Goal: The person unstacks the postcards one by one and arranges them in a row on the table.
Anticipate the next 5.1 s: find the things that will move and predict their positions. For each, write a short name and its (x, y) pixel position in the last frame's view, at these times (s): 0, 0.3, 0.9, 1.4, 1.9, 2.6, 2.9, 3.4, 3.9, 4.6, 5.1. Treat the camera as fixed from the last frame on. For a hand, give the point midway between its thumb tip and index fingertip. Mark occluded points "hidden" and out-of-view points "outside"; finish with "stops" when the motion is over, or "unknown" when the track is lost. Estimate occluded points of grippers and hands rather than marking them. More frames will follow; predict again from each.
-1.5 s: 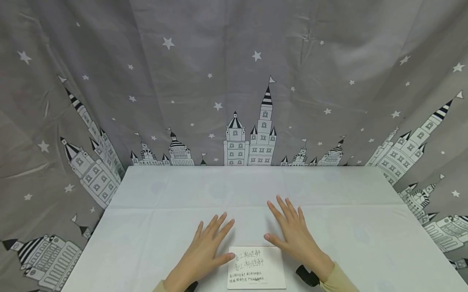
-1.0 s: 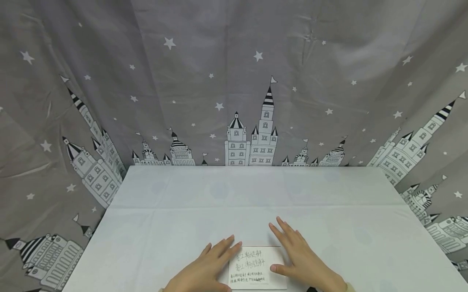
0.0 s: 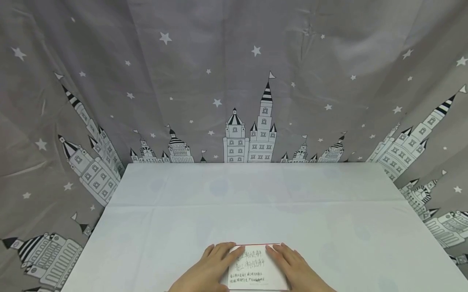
white postcard with handwriting: (257, 267) (257, 267) (254, 265) (248, 259) (241, 249) (228, 235) (223, 232) (217, 226) (211, 219) (205, 210) (202, 204)
left hand: (233, 269) (229, 267) (232, 266) (223, 258) (213, 249) (199, 236) (196, 233) (190, 228) (185, 220) (180, 211) (177, 205)
right hand: (259, 268) (260, 268) (260, 266) (257, 262) (250, 252) (237, 237) (232, 232) (226, 227) (220, 220) (214, 211) (210, 205)

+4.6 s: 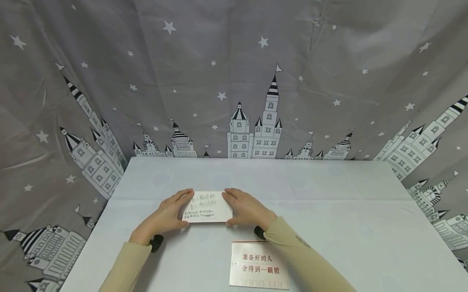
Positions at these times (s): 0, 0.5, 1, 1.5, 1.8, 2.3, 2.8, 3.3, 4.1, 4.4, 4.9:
white postcard with handwriting: (208, 206) (205, 200) (204, 194) (204, 190) stops
left hand: (182, 207) (179, 201) (180, 195) (180, 191) (180, 189) (179, 186) (180, 185) (181, 186) (187, 186) (190, 188) (198, 196)
right hand: (217, 208) (213, 201) (212, 196) (211, 192) (210, 190) (209, 188) unknown

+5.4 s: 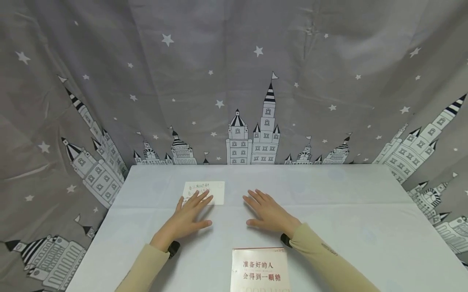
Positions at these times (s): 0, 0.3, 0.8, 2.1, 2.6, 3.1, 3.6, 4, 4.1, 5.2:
right hand: (237, 209) (244, 216) (257, 226) (278, 257) (271, 271) (265, 276) (264, 277) (264, 276) (264, 276) (264, 268)

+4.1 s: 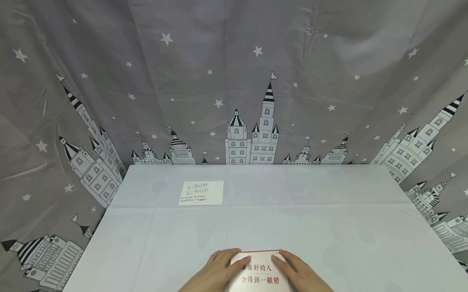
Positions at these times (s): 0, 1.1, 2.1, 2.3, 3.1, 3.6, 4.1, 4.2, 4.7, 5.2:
pink postcard with red text: (258, 274) (256, 264) (253, 252) (253, 248) (251, 233) (251, 225) (249, 216) (249, 214) (247, 208) (247, 204)
left hand: (240, 279) (231, 268) (226, 256) (226, 252) (225, 236) (224, 227) (224, 218) unknown
right hand: (263, 276) (263, 267) (262, 256) (263, 253) (260, 236) (258, 228) (256, 218) (255, 217) (254, 211) (253, 206)

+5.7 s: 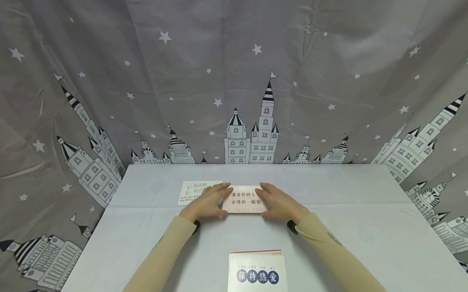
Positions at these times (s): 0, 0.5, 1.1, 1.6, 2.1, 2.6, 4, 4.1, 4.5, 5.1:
left hand: (222, 200) (221, 197) (222, 194) (222, 192) (222, 192) (223, 194) (223, 210) (224, 213) (226, 226) (228, 258)
right hand: (251, 201) (249, 197) (250, 193) (250, 191) (249, 191) (250, 192) (257, 204) (258, 206) (262, 215) (261, 234)

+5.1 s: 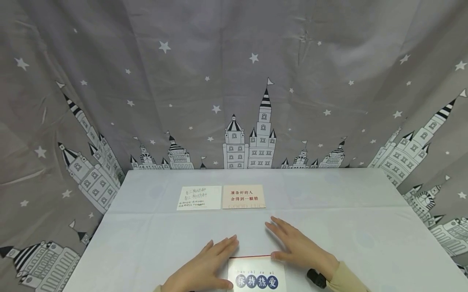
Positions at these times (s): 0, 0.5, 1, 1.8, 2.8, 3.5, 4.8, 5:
white postcard with blue circles: (257, 281) (257, 281) (257, 281) (256, 281) (258, 277) (261, 270) (273, 246) (274, 245)
left hand: (227, 262) (235, 274) (238, 280) (240, 281) (241, 280) (242, 271) (251, 246) (252, 243)
right hand: (259, 238) (259, 258) (256, 279) (256, 278) (259, 279) (263, 272) (278, 248) (279, 246)

